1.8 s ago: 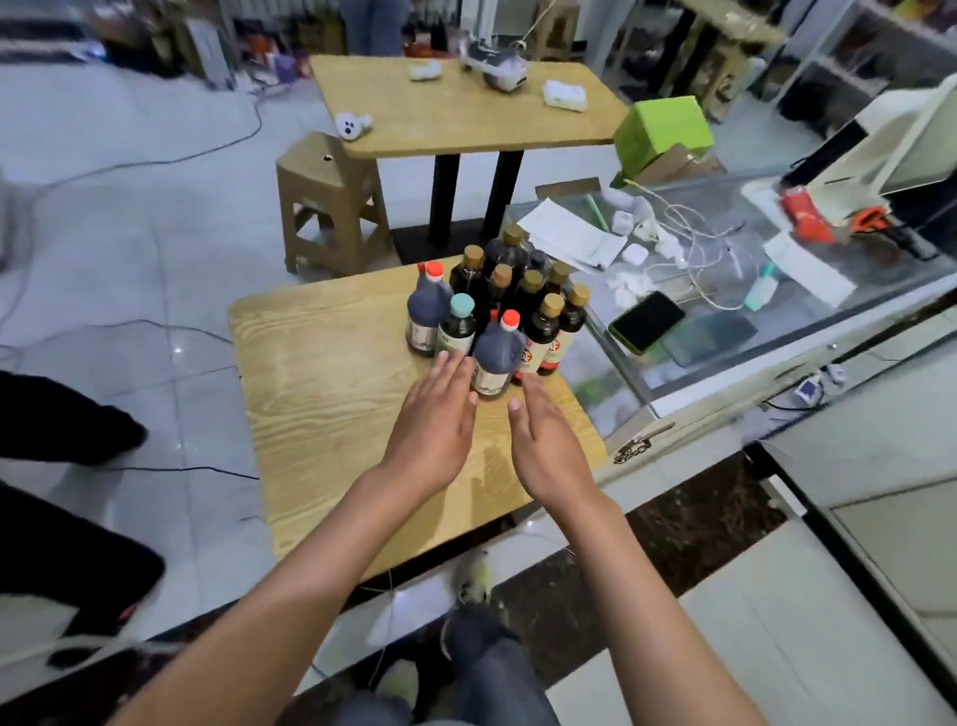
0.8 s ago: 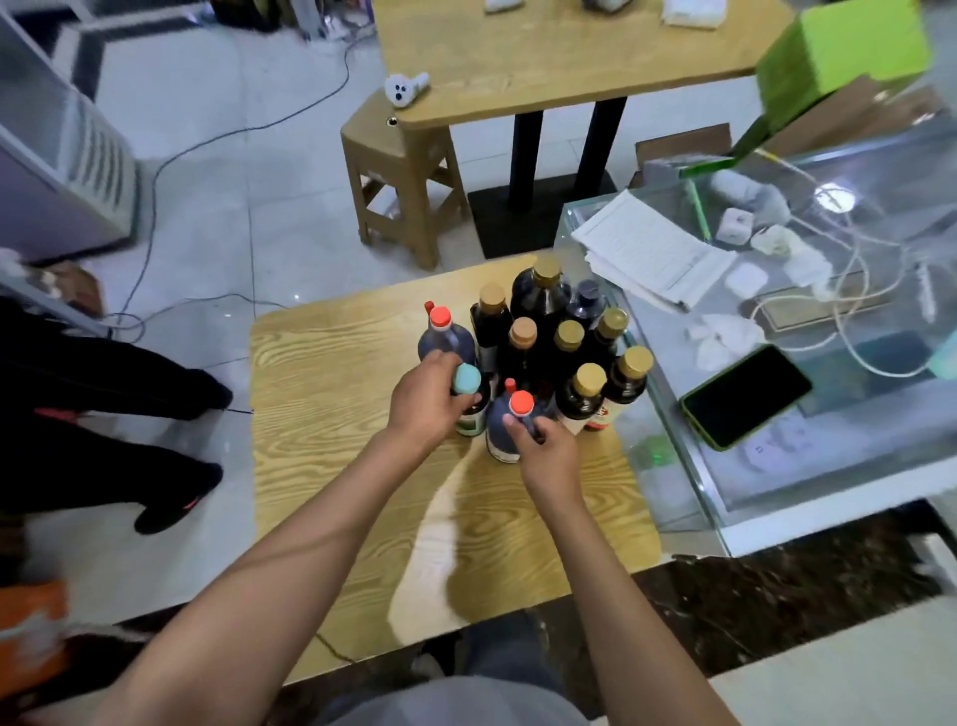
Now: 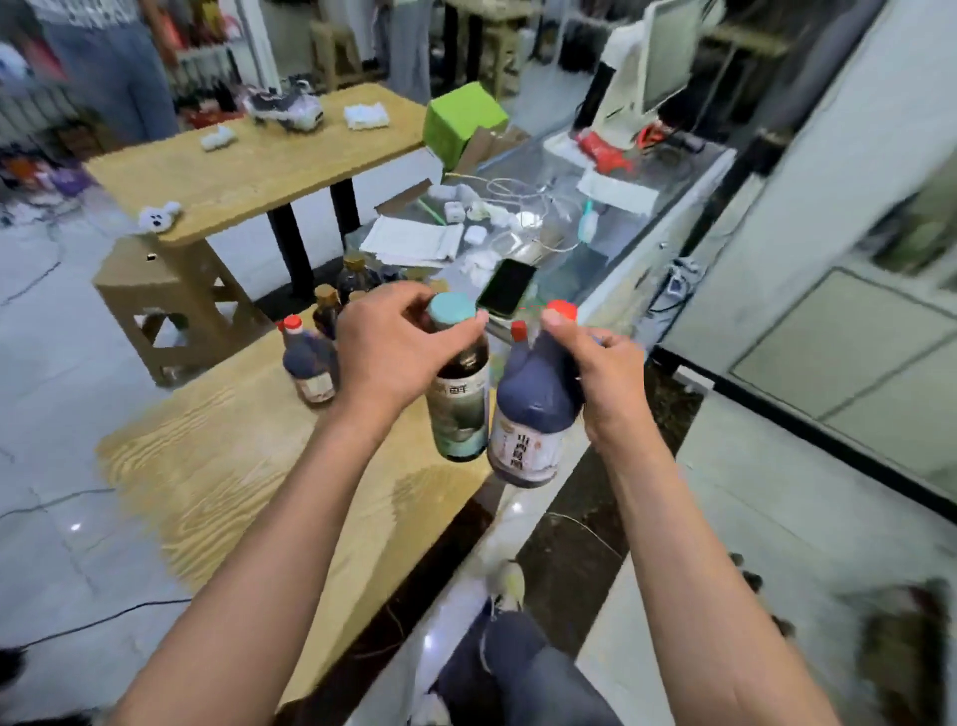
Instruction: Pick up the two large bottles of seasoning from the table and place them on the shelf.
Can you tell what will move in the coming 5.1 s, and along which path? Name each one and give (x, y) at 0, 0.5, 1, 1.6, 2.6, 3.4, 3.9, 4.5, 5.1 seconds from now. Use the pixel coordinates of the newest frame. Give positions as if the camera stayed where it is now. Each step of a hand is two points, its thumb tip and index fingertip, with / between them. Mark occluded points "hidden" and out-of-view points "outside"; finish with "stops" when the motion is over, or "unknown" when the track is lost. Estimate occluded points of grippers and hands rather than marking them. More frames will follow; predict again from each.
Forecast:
dark sauce bottle with teal cap: (458, 386) outside outside outside outside outside outside outside outside
vinegar jug with red cap: (537, 401) outside outside outside hidden outside outside outside outside
left hand: (484, 308)/(444, 312) outside outside outside unknown
right hand: (541, 316)/(591, 357) outside outside outside unknown

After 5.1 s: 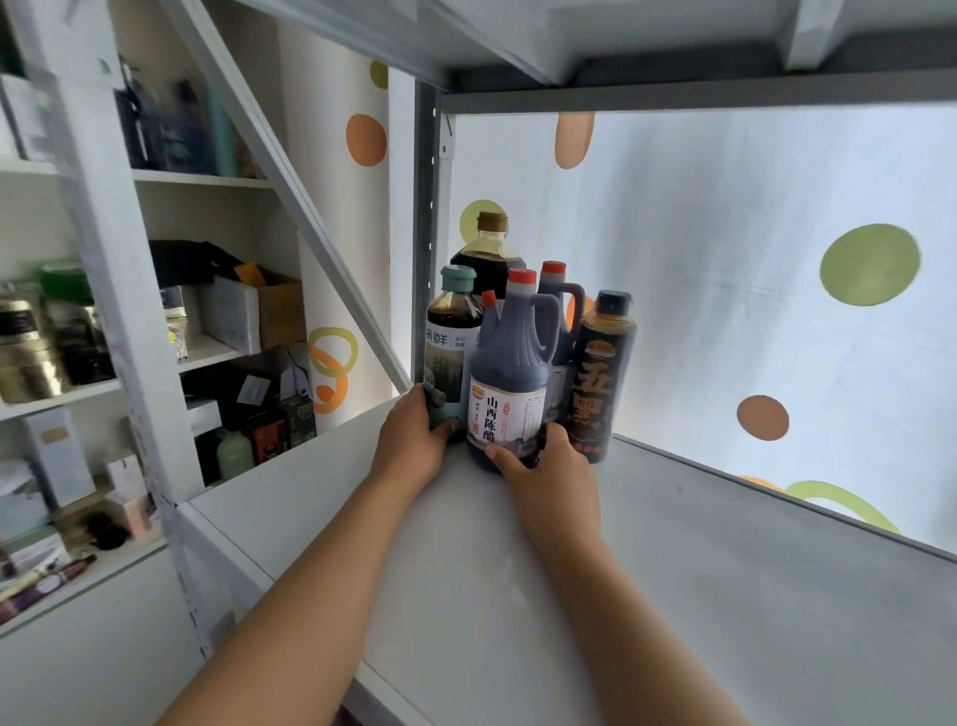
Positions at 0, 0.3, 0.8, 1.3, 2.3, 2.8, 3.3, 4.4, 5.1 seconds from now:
left hand: (455, 423)/(439, 400) (457, 426)/(437, 403) (433, 486)/(424, 453) outside unknown
right hand: (491, 445)/(528, 441) (500, 458)/(522, 447) (484, 485)/(546, 444) outside/(466, 689) unknown

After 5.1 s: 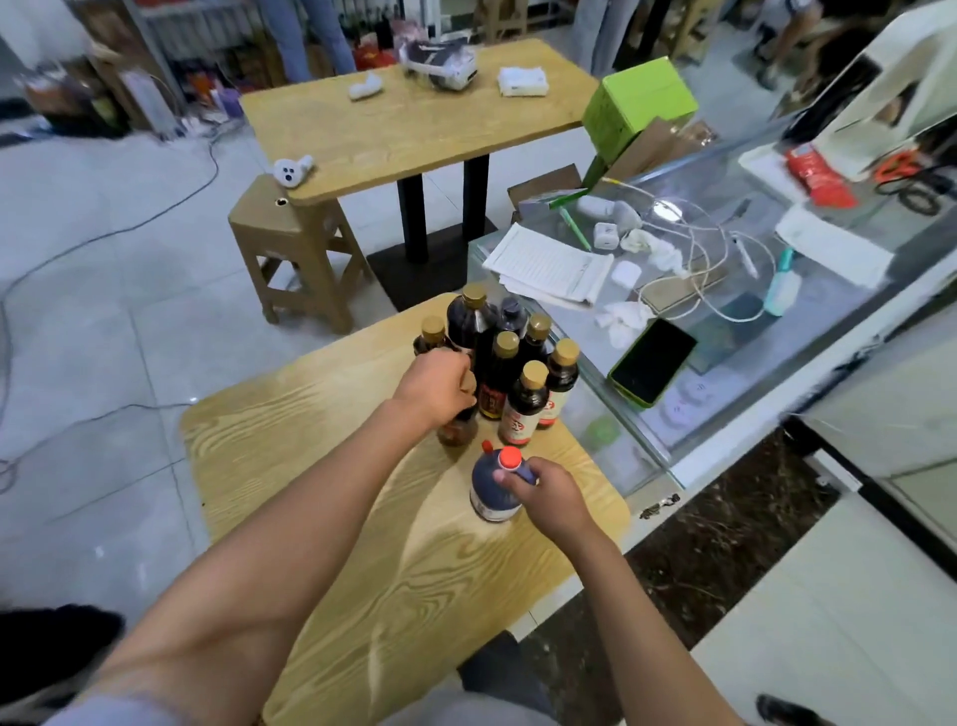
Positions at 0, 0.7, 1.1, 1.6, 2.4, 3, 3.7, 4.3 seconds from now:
vinegar jug with red cap: (498, 484) (503, 484) (559, 570) outside hidden hidden hidden hidden
amber sesame oil bottle: (458, 415) (454, 452) (488, 512) outside hidden hidden hidden hidden
left hand: (475, 397)/(464, 383) (469, 451)/(466, 431) (509, 497)/(509, 471) outside unknown
right hand: (497, 472)/(530, 488) (498, 466)/(530, 498) (582, 514)/(612, 576) outside unknown

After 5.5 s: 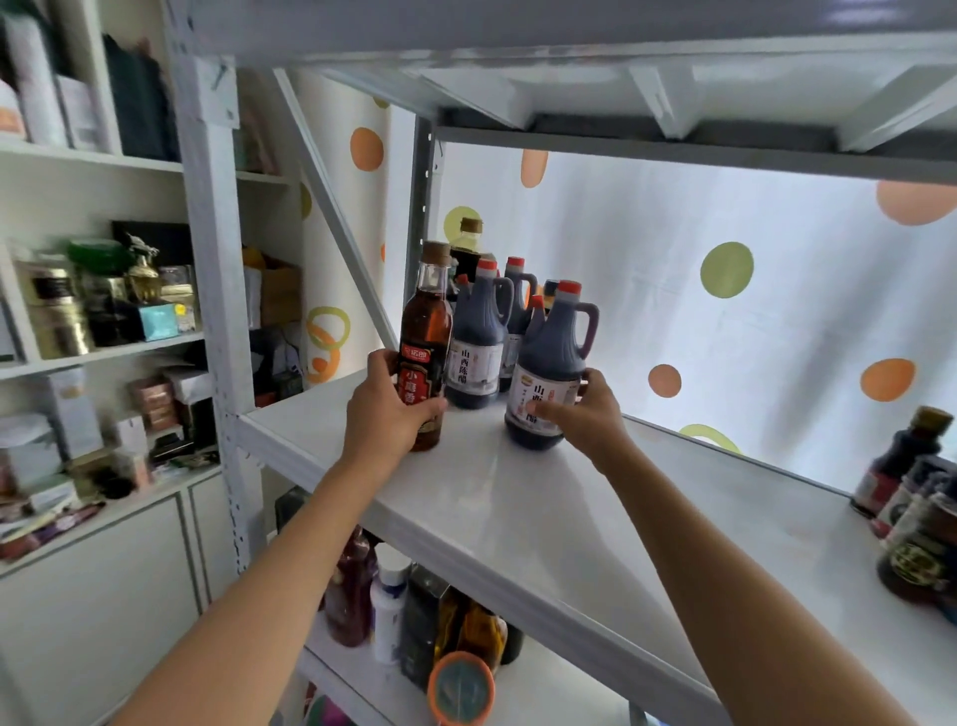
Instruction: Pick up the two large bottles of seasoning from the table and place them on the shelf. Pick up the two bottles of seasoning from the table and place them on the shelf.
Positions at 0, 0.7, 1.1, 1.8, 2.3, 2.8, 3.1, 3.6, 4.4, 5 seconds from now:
vinegar jug with red cap: (547, 370) (534, 352) stops
amber sesame oil bottle: (423, 352) (421, 321) stops
left hand: (448, 397)/(399, 358) (434, 362)/(406, 329) (430, 358)/(407, 333) (425, 366)/(398, 341) (424, 455)/(414, 433) (330, 686)/(315, 598) outside unknown
right hand: (532, 407)/(567, 376) (514, 385)/(544, 361) (510, 393)/(547, 361) (508, 393)/(551, 360) (512, 458)/(519, 448) (413, 617)/(397, 553) outside unknown

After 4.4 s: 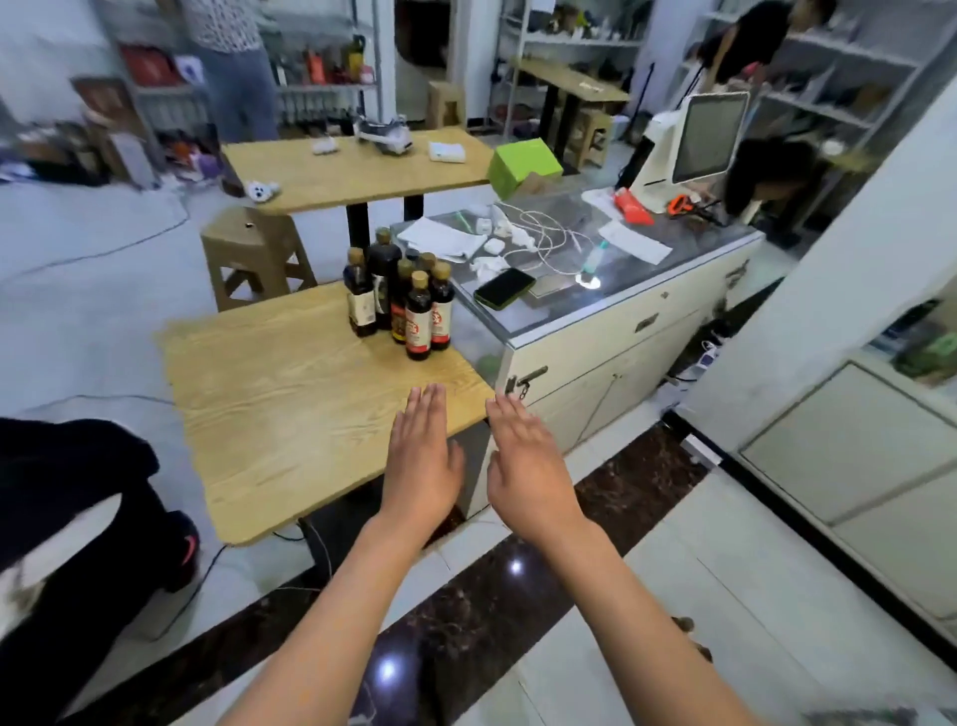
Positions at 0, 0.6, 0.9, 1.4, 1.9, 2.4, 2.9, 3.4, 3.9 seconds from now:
square soy sauce bottle with cream label: (359, 293) (359, 293) (359, 293) (358, 300) (358, 316) (405, 341) (550, 386) outside outside
round soy sauce bottle with red and white label: (419, 317) (419, 317) (419, 317) (416, 317) (412, 317) (436, 342) (589, 408) outside outside
left hand: (451, 433)/(431, 376) (357, 355)/(341, 321) (358, 301)/(344, 276) (359, 259)/(344, 241) (367, 276)/(355, 267) (411, 285)/(389, 279) (594, 318)/(573, 307) outside unknown
right hand: (500, 451)/(492, 391) (402, 350)/(402, 311) (409, 300)/(412, 280) (406, 284)/(416, 273) (403, 291)/(407, 280) (423, 304)/(437, 286) (598, 350)/(639, 337) outside unknown

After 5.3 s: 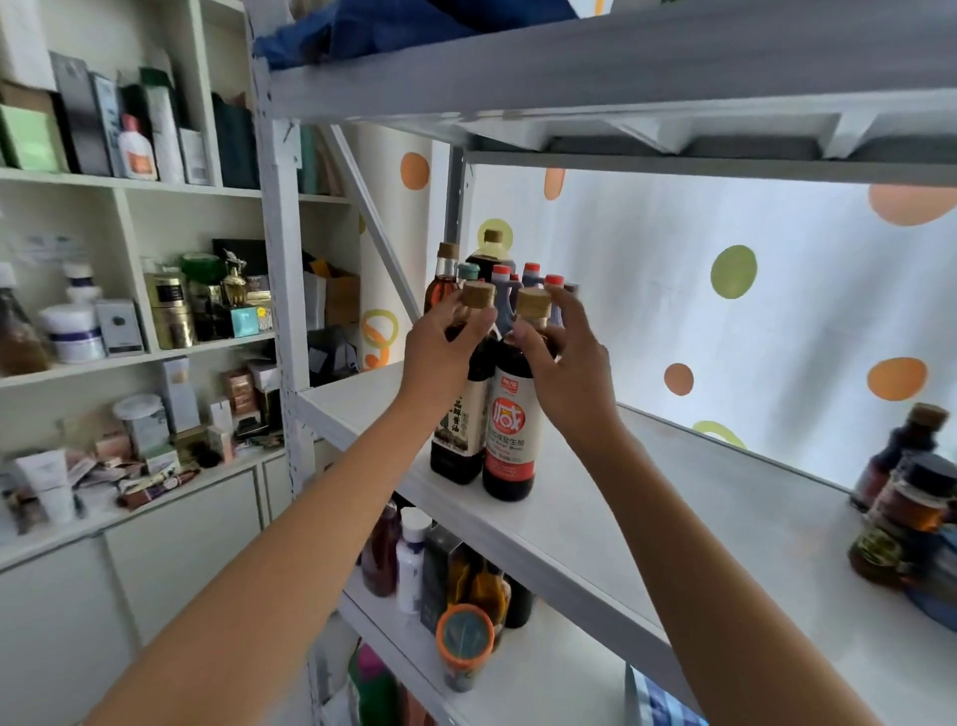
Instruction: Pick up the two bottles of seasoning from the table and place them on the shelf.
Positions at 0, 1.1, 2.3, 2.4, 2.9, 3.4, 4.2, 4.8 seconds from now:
square soy sauce bottle with cream label: (465, 392) (464, 337) (458, 330) (456, 333) (460, 342) (460, 342) hidden hidden
round soy sauce bottle with red and white label: (516, 401) (507, 347) (496, 338) (495, 339) (500, 346) (500, 346) hidden hidden
left hand: (493, 309)/(490, 309) (484, 377)/(456, 353) (468, 393)/(441, 375) (458, 400)/(437, 386) (420, 522)/(423, 477) outside unknown
right hand: (516, 323)/(538, 289) (488, 398)/(509, 383) (485, 392)/(511, 386) (491, 402)/(512, 391) (456, 514)/(466, 474) outside unknown

